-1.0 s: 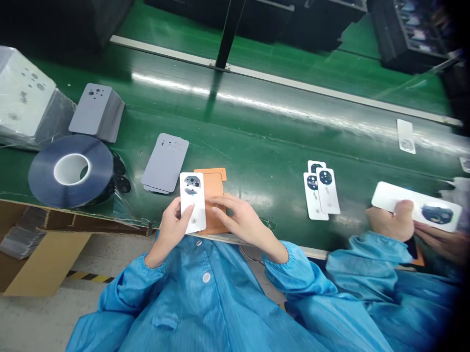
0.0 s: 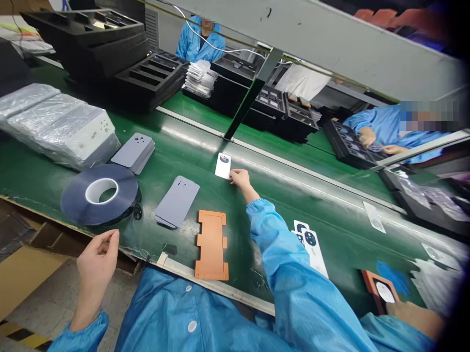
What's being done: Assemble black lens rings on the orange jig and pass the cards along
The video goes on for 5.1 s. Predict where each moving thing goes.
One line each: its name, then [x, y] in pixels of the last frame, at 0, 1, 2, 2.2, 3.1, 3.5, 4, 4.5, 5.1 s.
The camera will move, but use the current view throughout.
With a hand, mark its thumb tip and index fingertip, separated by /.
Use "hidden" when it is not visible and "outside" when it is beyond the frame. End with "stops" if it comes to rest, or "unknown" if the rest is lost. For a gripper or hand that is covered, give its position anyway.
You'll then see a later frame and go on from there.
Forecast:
white phone back card with grey underside: [223, 166] [228, 167] [242, 172] stops
black lens ring: hidden hidden hidden hidden [154, 231] [199, 234] [215, 223] stops
left hand: [120, 233]/[117, 233] [142, 235]/[142, 234] [119, 220]/[127, 217] [141, 229]/[139, 219] [142, 228]/[141, 236] [192, 226]/[191, 234] [202, 227]/[199, 229] [205, 223]/[199, 228] [205, 224]/[199, 228]
right hand: [231, 175]/[229, 174] [214, 175]/[217, 173] [149, 240]/[142, 233] [144, 254]/[138, 237] [169, 232]/[164, 229] [207, 230]/[203, 227] [222, 221]/[217, 219] stops

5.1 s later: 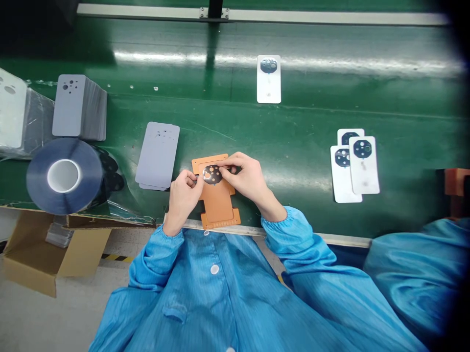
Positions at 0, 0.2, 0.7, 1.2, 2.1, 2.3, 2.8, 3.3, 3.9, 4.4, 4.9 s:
white phone back card with grey underside: [158, 154] [158, 154] [158, 154] [158, 154] [158, 154] [158, 154] [158, 154] [158, 154] [161, 158] [210, 177] [217, 192]
left hand: [202, 177]/[195, 183] [202, 177]/[195, 184] [202, 177]/[195, 183] [202, 178]/[196, 184] [201, 178]/[196, 185] [197, 178]/[196, 184] [191, 198]/[188, 202] [186, 202]/[184, 207] [170, 188]/[169, 173] [208, 211]/[215, 196] [215, 224]/[219, 208]
right hand: [222, 168]/[215, 166] [222, 168]/[217, 165] [220, 168]/[221, 165] [220, 167]/[221, 165] [222, 171]/[225, 169] [223, 170]/[223, 167] [210, 161]/[208, 164] [208, 165]/[209, 165] [199, 152]/[201, 157] [207, 158]/[203, 139] [219, 176]/[213, 162]

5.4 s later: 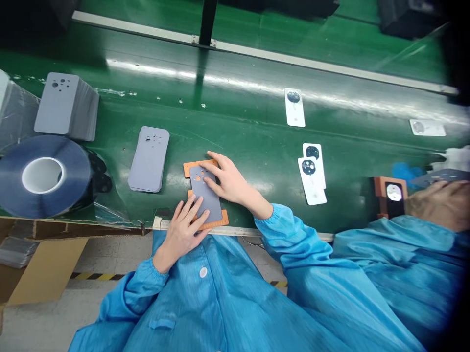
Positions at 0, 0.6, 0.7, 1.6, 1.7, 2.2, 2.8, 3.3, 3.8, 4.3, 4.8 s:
white phone back card with grey underside: [206, 195] [203, 191] [204, 191] [218, 177] [220, 176] [193, 177] [216, 91] [212, 93] [208, 81] stops
black lens ring: hidden hidden hidden hidden hidden [189, 156] [216, 77] [212, 80] [208, 66] stops
left hand: [206, 227]/[210, 212] [206, 226]/[208, 214] [206, 226]/[209, 214] [205, 205]/[208, 192] [199, 197]/[199, 188] [184, 188]/[182, 185] [149, 202]/[156, 205] [87, 213]/[92, 209] [123, 210]/[132, 208] [108, 213]/[116, 207] [117, 214]/[119, 207]
right hand: [206, 178]/[200, 166] [193, 202]/[193, 178] [191, 203]/[193, 175] [206, 183]/[215, 163] [208, 183]/[209, 164] [202, 199]/[200, 182] [225, 108]/[226, 102] [224, 111]/[224, 107] [128, 197]/[124, 191] [142, 208]/[125, 214] [138, 210]/[126, 215]

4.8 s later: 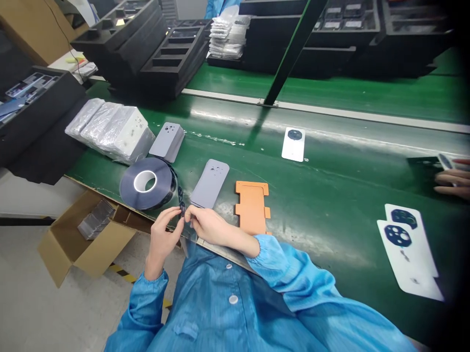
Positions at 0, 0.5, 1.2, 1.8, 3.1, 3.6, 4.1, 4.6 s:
black lens ring: [182, 208] [177, 209] [257, 198] [253, 196] [251, 226] stops
orange jig: [252, 208] [252, 208] [252, 208] [252, 208] [257, 241] [260, 239] [261, 240] [266, 242]
left hand: [181, 219]/[182, 213] [170, 211]/[168, 207] [240, 203]/[238, 201] [243, 207]/[247, 198] [240, 224]/[232, 224] [242, 224]/[232, 226] [241, 224]/[231, 226] [228, 223]/[223, 222]
right hand: [194, 221]/[186, 221] [197, 229]/[194, 219] [265, 197]/[260, 193] [261, 194]/[255, 189] [260, 223]/[257, 221] [258, 223]/[262, 223] [260, 226]/[262, 226] [269, 227]/[269, 224]

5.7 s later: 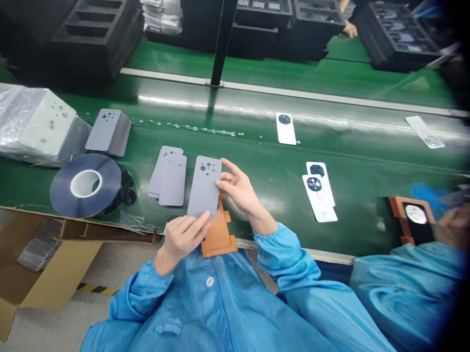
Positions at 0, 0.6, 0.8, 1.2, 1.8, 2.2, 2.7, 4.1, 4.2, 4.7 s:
white phone back card with grey underside: [205, 187] [214, 219] [215, 219] [216, 219] [217, 214] [216, 210] [211, 195] [194, 194] [194, 193] [227, 123]
black lens ring: hidden hidden hidden hidden hidden hidden hidden [190, 177] [190, 177] [226, 113]
orange jig: [217, 228] [217, 228] [217, 228] [217, 228] [217, 228] [217, 228] [210, 192] stops
left hand: [202, 225]/[207, 214] [209, 229]/[200, 205] [210, 229]/[203, 206] [210, 229]/[205, 207] [209, 216]/[205, 197] [205, 210]/[204, 195] [206, 219]/[196, 195] [198, 210]/[201, 203] [199, 211]/[202, 204] [176, 226]/[182, 227]
right hand: [215, 182]/[219, 159] [225, 214]/[216, 194] [225, 214]/[216, 193] [223, 215]/[216, 191] [213, 207]/[211, 188] [208, 209]/[212, 186] [196, 201]/[202, 176] [209, 213]/[208, 194] [211, 206]/[210, 190] [237, 131]/[238, 128]

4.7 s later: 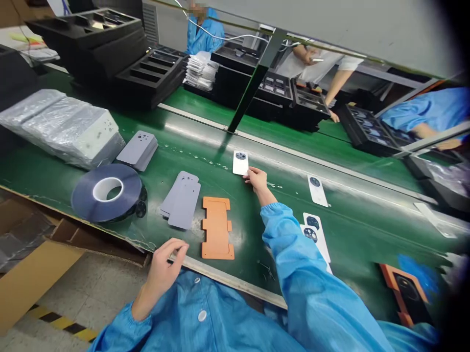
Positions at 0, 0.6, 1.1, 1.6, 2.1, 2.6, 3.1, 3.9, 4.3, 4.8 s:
white phone back card with grey underside: [240, 163] [243, 162] [253, 167] stops
black lens ring: [240, 155] [244, 156] [252, 160] stops
black lens ring: hidden hidden hidden hidden [157, 214] [157, 213] [131, 224] [220, 212] stops
left hand: [182, 248]/[186, 251] [142, 234]/[142, 236] [161, 245]/[161, 252] [155, 226]/[156, 222] [157, 223]/[155, 217] [153, 222]/[154, 220] [122, 225]/[123, 224] [211, 229]/[213, 221] [213, 228]/[208, 209] [215, 226]/[213, 211]
right hand: [246, 171]/[247, 168] [241, 173]/[243, 169] [164, 240]/[155, 237] [165, 242]/[153, 236] [162, 250]/[152, 230] [159, 256]/[151, 225] [164, 255]/[156, 228] [228, 212]/[223, 208] stops

